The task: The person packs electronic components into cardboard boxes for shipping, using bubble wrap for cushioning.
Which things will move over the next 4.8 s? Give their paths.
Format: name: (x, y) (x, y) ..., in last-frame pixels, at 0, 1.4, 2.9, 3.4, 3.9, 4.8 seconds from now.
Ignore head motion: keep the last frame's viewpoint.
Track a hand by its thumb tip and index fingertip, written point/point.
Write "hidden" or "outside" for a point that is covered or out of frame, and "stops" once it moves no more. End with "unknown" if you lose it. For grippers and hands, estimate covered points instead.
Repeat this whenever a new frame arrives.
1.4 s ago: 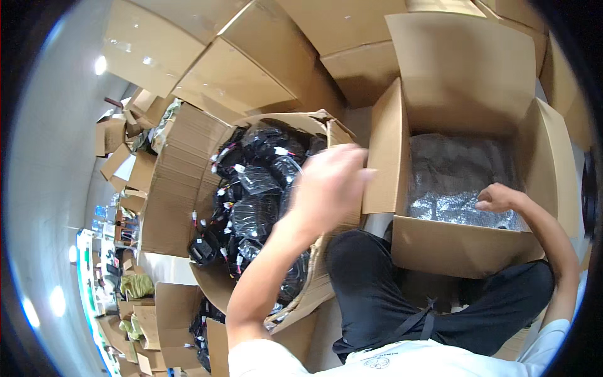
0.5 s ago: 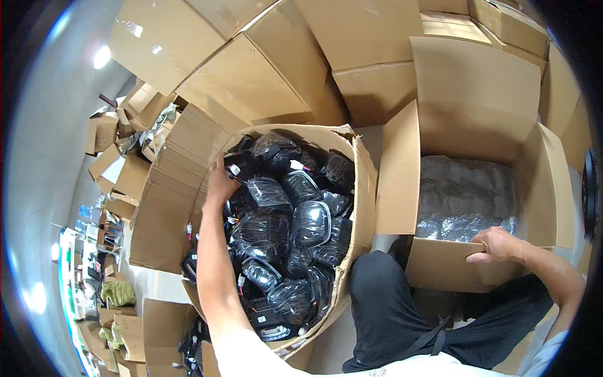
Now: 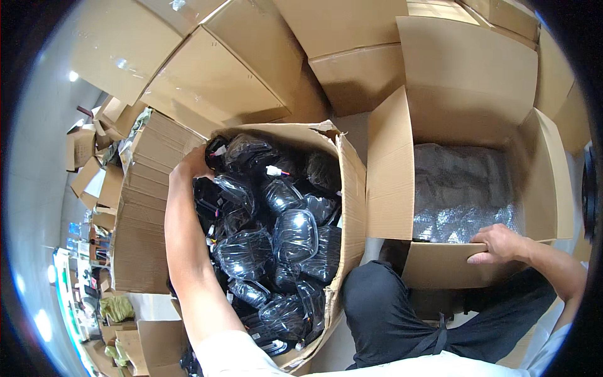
black plastic-wrapped electronic module: hidden (408, 88) (412, 157) (417, 153) (425, 149) (447, 137)
black plastic-wrapped electronic module: hidden (274, 15) (371, 125) (376, 120) (426, 97) hidden
black plastic-wrapped electronic module: hidden (377, 112) (388, 141) (388, 135) (425, 139) (420, 154)
black plastic-wrapped electronic module: hidden (377, 181) (341, 167) (335, 160) (376, 137) (397, 137)
left hand: (214, 181)/(211, 150) (332, 140)/(238, 43) (355, 145)/(358, 135) (354, 140)/(361, 129) (397, 124)/(401, 121) (388, 131)/(380, 129)
right hand: (471, 264)/(476, 245) (528, 148)/(450, 156) (420, 155)/(425, 149) (424, 144)/(433, 147) (445, 110)/(442, 92) (446, 116)/(436, 130)

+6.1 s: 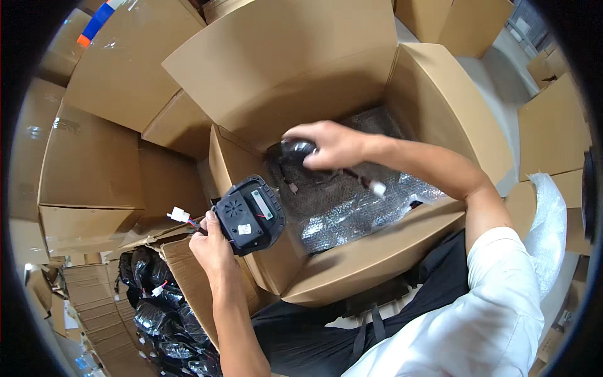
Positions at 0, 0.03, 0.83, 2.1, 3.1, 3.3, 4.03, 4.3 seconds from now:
black plastic-wrapped electronic module: (306, 156) (316, 151) hidden (348, 130) stops
black plastic-wrapped electronic module: (249, 217) (250, 217) (262, 214) (366, 127) (379, 121) stops
black plastic-wrapped electronic module: hidden hidden hidden (151, 323) (159, 305) (147, 306) (114, 313) (109, 330)
black plastic-wrapped electronic module: hidden hidden hidden hidden hidden hidden (138, 320) (143, 337)
left hand: (209, 210)/(221, 212) (209, 210)/(221, 212) (237, 206)/(245, 205) (268, 199)/(272, 192) (178, 321)/(141, 310) (162, 318)/(131, 310) (130, 333)/(117, 327) (132, 358)/(117, 352)
right hand: (308, 161)/(291, 140) (315, 151)/(300, 130) (312, 163)/(298, 125) (380, 144)/(377, 133) (399, 199)/(394, 181) (396, 200)/(391, 183) (365, 221)/(361, 202) (190, 287)/(197, 281)

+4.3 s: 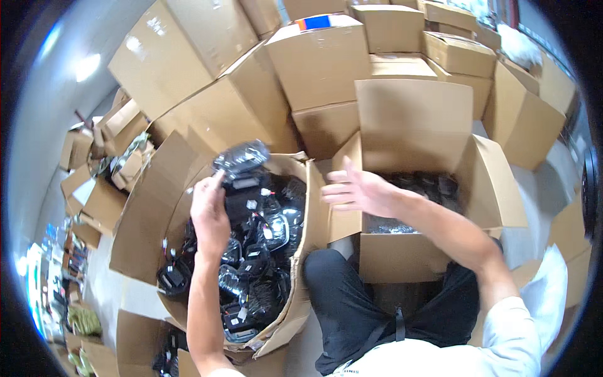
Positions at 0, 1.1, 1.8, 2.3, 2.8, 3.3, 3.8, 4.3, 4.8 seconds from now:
black plastic-wrapped electronic module: (241, 157) (381, 207) hidden hidden (382, 209) stops
black plastic-wrapped electronic module: (243, 193) (354, 160) (377, 159) (384, 180) (416, 210) (405, 213) stops
black plastic-wrapped electronic module: (173, 278) (173, 278) (173, 278) (173, 278) (173, 278) (173, 278) (163, 279) (180, 280) (196, 280)
left hand: (222, 193)/(225, 174) (331, 155)/(336, 154) (364, 161)/(370, 162) (374, 189)/(372, 185) (379, 178)/(370, 183) (380, 173)/(373, 176) (183, 247)/(171, 246) (186, 262)/(172, 253) (168, 262)/(164, 266)
right hand: (348, 165)/(329, 182) (379, 211)/(379, 210) (390, 153)/(370, 165) (398, 162)/(380, 171) (415, 201)/(417, 200) (415, 218)/(413, 206) (449, 233)/(447, 223) (450, 235)/(450, 226) (452, 231)/(453, 223)

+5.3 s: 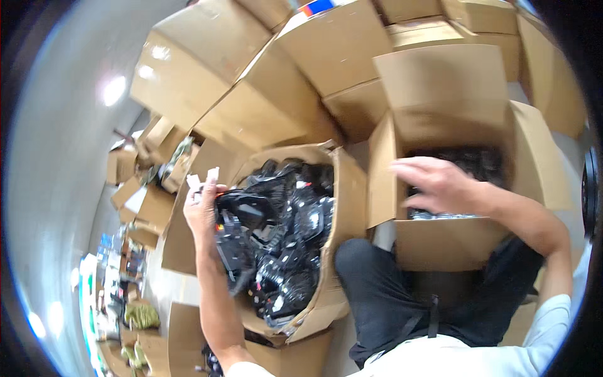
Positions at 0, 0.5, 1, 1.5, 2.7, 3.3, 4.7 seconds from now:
black plastic-wrapped electronic module: (254, 203) (444, 176) (485, 181) (477, 188) stops
black plastic-wrapped electronic module: (234, 253) (389, 178) (426, 167) (423, 144) (499, 193) (496, 187) (496, 187)
black plastic-wrapped electronic module: (245, 213) (427, 202) (417, 183) (422, 162) (426, 168) (436, 149) (425, 216)
left hand: (213, 177)/(217, 182) (401, 126)/(399, 135) (397, 139)/(394, 149) (380, 128)/(388, 139) (388, 127)/(403, 140) (400, 124)/(409, 124) (315, 243)/(294, 217)
right hand: (416, 209)/(403, 172) (454, 174)/(453, 151) (484, 175)/(489, 180) (476, 171)/(480, 179) (498, 186)/(506, 178) (440, 158)/(439, 146) (455, 211)/(459, 210)

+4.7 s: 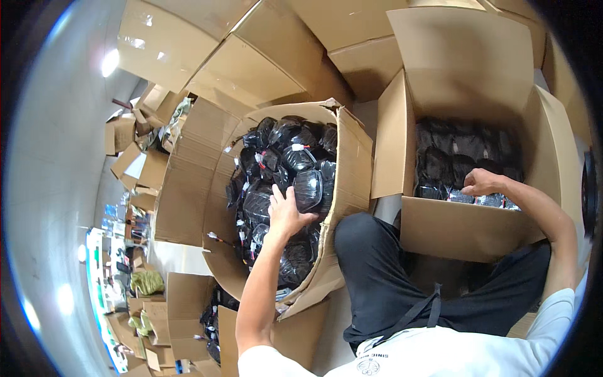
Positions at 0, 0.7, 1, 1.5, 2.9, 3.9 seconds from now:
black plastic-wrapped electronic module: (261, 203) (268, 169) (328, 142) (458, 154) (470, 182) hidden
black plastic-wrapped electronic module: (307, 190) (237, 163) (254, 138) (444, 88) (471, 120) (496, 201)
left hand: (312, 213)/(290, 184) (244, 175)/(238, 164) (253, 172)/(268, 132) (421, 91)/(427, 89) (474, 163)/(468, 139) (456, 149)/(445, 129)
right hand: (466, 193)/(469, 191) (464, 192)/(466, 188) (443, 124)/(437, 108) (476, 170)/(468, 149) (467, 138)/(471, 139) (502, 211)/(507, 200)

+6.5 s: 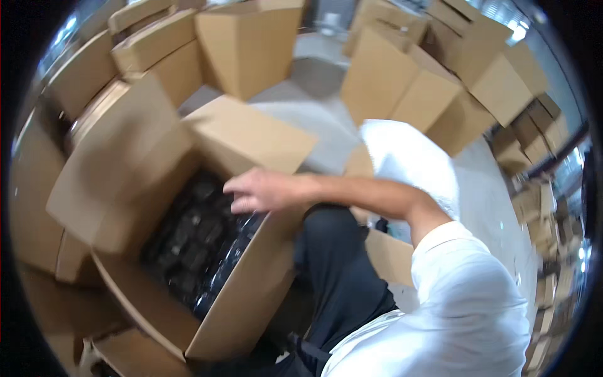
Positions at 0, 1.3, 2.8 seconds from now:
clear bubble wrap sheet: (413, 170) (440, 209) (181, 228)
left hand: outside/(151, 375) (350, 218)/(302, 170) (184, 285)/(184, 285)
right hand: (238, 210)/(231, 194) (372, 143)/(365, 146) (246, 213)/(234, 202)

